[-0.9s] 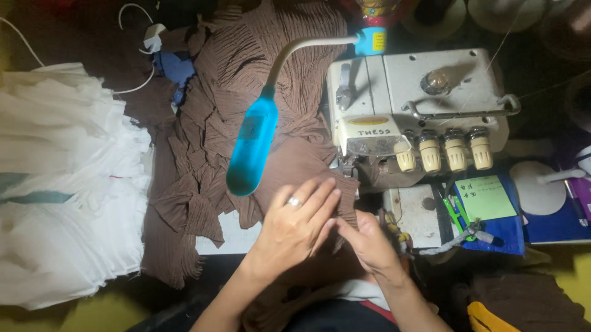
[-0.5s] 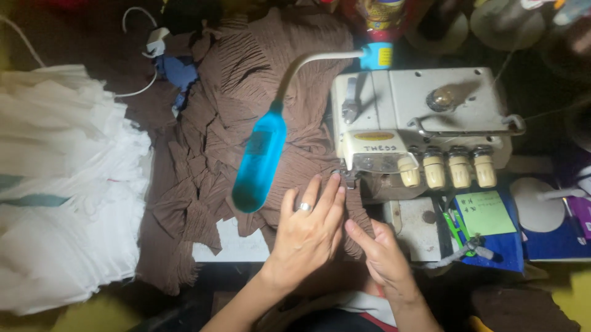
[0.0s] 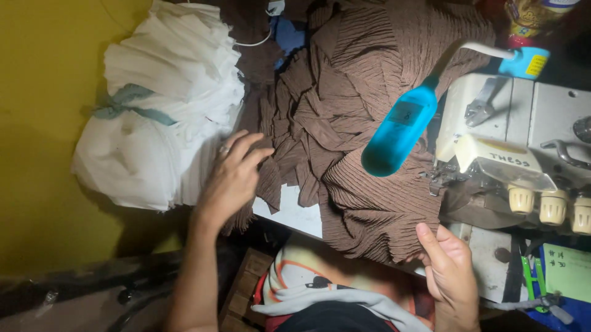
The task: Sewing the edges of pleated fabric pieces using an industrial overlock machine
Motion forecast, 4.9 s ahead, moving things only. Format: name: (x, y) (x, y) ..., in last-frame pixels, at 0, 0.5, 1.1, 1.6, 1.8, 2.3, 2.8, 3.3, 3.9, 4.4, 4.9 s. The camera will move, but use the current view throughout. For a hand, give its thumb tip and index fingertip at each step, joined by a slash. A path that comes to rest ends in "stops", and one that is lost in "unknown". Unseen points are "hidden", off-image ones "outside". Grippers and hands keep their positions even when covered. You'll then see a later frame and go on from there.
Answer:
brown pleated fabric garment: (360, 148) (354, 146) (385, 136) (386, 135) (383, 135) (382, 134) (384, 142) (380, 144) (379, 138) (371, 120) (349, 112)
left hand: (258, 163)/(275, 150) (298, 175)/(306, 177) (433, 192)/(421, 189) (435, 188)/(413, 184) (432, 189)/(408, 186) (431, 174)/(422, 175) (423, 219)/(438, 217) (417, 245)/(436, 242) (410, 218)/(427, 214) (404, 173)/(432, 166) (376, 167)/(390, 137)
right hand: (420, 228)/(411, 221) (418, 228)/(409, 216) (423, 236)/(418, 215) (421, 230)/(413, 221) (416, 237)/(408, 228) (433, 221)/(426, 219) (442, 234)/(428, 229) (417, 251)/(418, 237) (430, 226)/(424, 239) (471, 228)/(451, 247) (522, 279)/(555, 272)

